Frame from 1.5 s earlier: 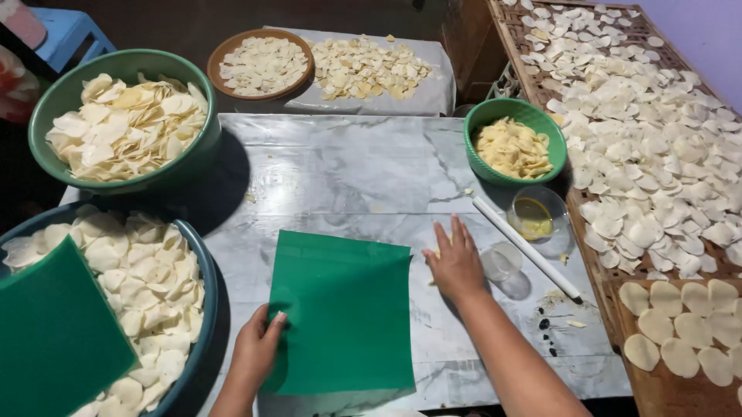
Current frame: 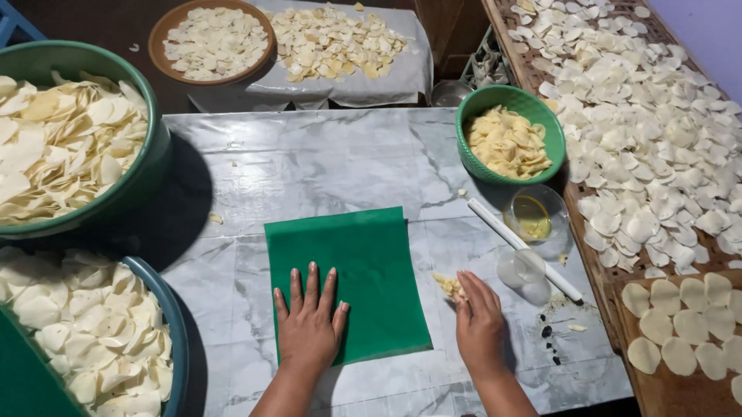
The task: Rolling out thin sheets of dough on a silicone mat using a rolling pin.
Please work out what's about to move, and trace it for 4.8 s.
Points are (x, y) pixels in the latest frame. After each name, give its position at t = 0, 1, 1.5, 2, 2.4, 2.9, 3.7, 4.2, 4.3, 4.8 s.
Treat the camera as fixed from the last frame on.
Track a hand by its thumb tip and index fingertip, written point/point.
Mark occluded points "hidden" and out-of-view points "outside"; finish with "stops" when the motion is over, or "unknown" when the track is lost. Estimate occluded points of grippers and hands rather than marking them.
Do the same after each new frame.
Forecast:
green silicone mat: (345, 286) (361, 294) stops
piece of yellow dough: (450, 287) (370, 293) (365, 267) (368, 291) stops
white rolling pin: (525, 250) (525, 250) (518, 252) (527, 248) (477, 266) (379, 282) (370, 285) (368, 294) (369, 300) (368, 283)
left hand: (346, 306)/(333, 271) (343, 301)/(338, 267) (410, 297)/(411, 264) (362, 278)/(333, 247) (306, 287)/(276, 251) (342, 272)/(330, 240) (335, 256)/(319, 226) (330, 264)/(316, 231) (335, 275)/(323, 240) (331, 255)/(303, 230)
right hand: (465, 301)/(459, 275) (361, 304)/(374, 276) (573, 279)/(558, 265) (569, 282)/(562, 262) (542, 304)/(523, 274) (393, 283)/(388, 264) (394, 271)/(407, 274) (387, 275)/(403, 284) (398, 284)/(402, 260) (386, 254)/(406, 271)

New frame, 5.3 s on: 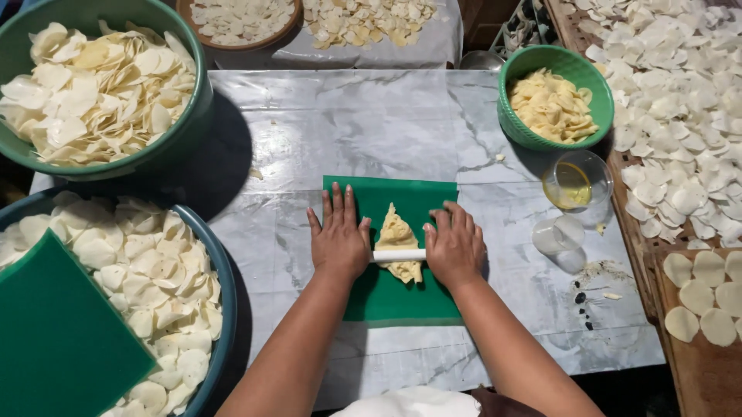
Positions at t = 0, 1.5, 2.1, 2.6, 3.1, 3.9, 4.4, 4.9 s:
white rolling pin: (400, 255) (415, 267) (404, 262) (406, 252) (411, 268) (414, 277) (417, 277) (425, 292)
left hand: (369, 219)/(349, 190) (378, 252)/(359, 219) (369, 224)/(349, 194) (372, 208)/(351, 180) (381, 274)/(360, 241) (374, 265)/(362, 232) (374, 268)/(356, 221) (385, 283)/(372, 249)
right hand: (427, 225)/(435, 217) (436, 272)/(432, 255) (420, 236)/(436, 207) (423, 220)/(442, 189) (443, 267)/(438, 255) (434, 277)/(453, 245) (445, 262)/(460, 233) (451, 290)/(469, 255)

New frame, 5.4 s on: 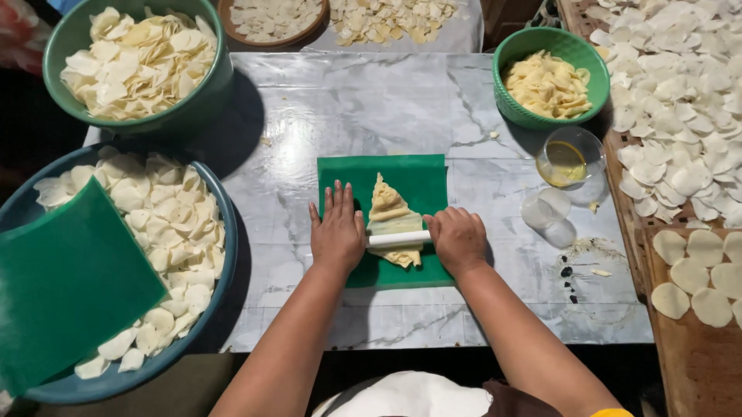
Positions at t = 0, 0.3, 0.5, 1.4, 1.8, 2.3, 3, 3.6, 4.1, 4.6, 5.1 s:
white rolling pin: (399, 239) (393, 247) (387, 241) (389, 241) (390, 246) (390, 263) (400, 234) (393, 218) (396, 230) (395, 261) (391, 191)
left hand: (360, 215)/(348, 186) (357, 220)/(347, 190) (354, 213)/(344, 180) (358, 202)/(349, 172) (355, 237)/(348, 205) (358, 252)/(351, 218) (374, 245)/(367, 217) (356, 192)/(344, 163) (359, 192)/(338, 161) (343, 271)/(356, 243) (343, 195)/(355, 183)
right hand: (423, 219)/(442, 230) (426, 226)/(435, 222) (419, 218)/(434, 194) (418, 210)/(430, 186) (414, 244)/(432, 215) (414, 262)/(430, 232) (431, 239)/(427, 227) (416, 198)/(437, 176) (426, 191)/(441, 170) (432, 272)/(430, 247) (434, 198)/(422, 186)

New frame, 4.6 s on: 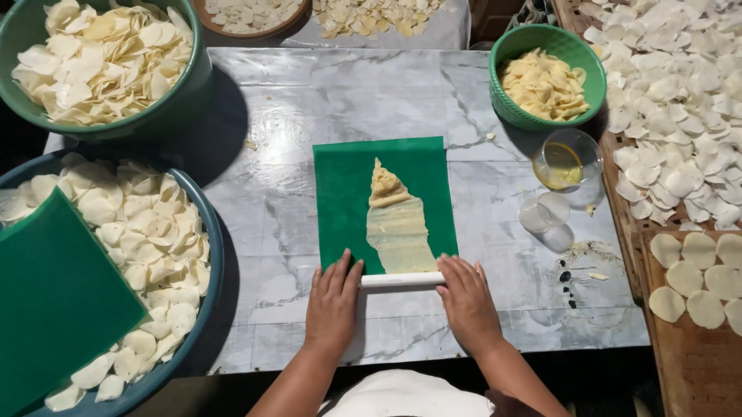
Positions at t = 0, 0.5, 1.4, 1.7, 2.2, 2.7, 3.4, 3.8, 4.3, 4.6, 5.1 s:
white rolling pin: (401, 279) (395, 206) (392, 203) (389, 208) (389, 229) (388, 243) (390, 261) (391, 281) (403, 288) (402, 271) (408, 249)
left hand: (348, 291)/(360, 263) (344, 212)/(357, 199) (361, 200)/(349, 173) (355, 171)/(340, 144) (346, 202)/(332, 171) (350, 231)/(341, 198) (353, 249)/(340, 216) (351, 288)/(349, 261) (336, 295)/(354, 276) (349, 283)/(359, 264) (354, 256)/(360, 246)
right hand: (440, 289)/(437, 263) (439, 213)/(426, 201) (410, 205)/(428, 175) (410, 171)/(430, 149) (418, 200)/(437, 178) (418, 223)/(424, 198) (420, 239)/(423, 212) (425, 282)/(430, 252) (451, 299)/(438, 278) (447, 277)/(435, 266) (457, 252)/(446, 244)

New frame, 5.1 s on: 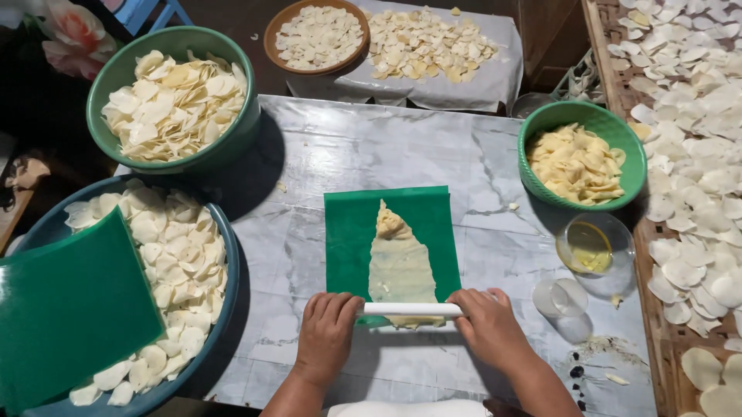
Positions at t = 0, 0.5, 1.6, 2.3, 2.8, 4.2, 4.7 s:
white rolling pin: (409, 309) (392, 252) (399, 235) (396, 225) (404, 233) (410, 208) (405, 207)
left hand: (353, 309)/(360, 300) (361, 234)/(350, 209) (361, 282)/(344, 248) (363, 249)/(350, 262) (374, 207)/(370, 176) (384, 193)/(379, 171) (388, 175)/(377, 149)
right hand: (462, 318)/(452, 309) (414, 240)/(431, 215) (371, 214)/(368, 187) (421, 237)/(442, 238) (432, 226)/(445, 228) (436, 217)/(434, 206) (421, 198)/(440, 204)

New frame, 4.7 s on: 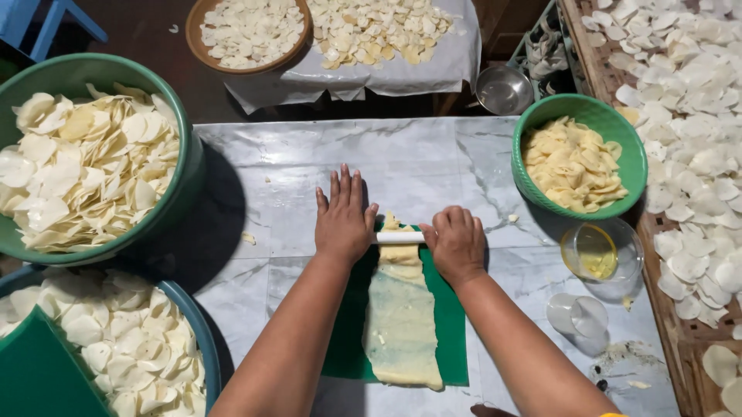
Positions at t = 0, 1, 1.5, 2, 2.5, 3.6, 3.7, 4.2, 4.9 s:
green silicone mat: (394, 301) (394, 301) (394, 301) (394, 301) (394, 301) (404, 320) stops
piece of yellow dough: (401, 307) (404, 319) (409, 325) stops
white rolling pin: (401, 237) (449, 225) (409, 262) (411, 265) (407, 291) (407, 269) (407, 267) (402, 289) (404, 258)
left hand: (376, 204)/(358, 173) (384, 277)/(399, 269) (377, 240)/(370, 209) (379, 261)/(367, 229) (368, 275)/(363, 242) (372, 306)/(336, 277) (377, 332)/(341, 302) (373, 331)/(348, 302) (368, 333)/(351, 303)
right hand: (418, 226)/(439, 228) (464, 258)/(477, 245) (425, 268)/(425, 238) (429, 267)/(453, 237) (440, 281)/(453, 253) (449, 279)/(436, 266) (450, 280)/(438, 259) (356, 309)/(363, 292) (379, 238)/(390, 197)

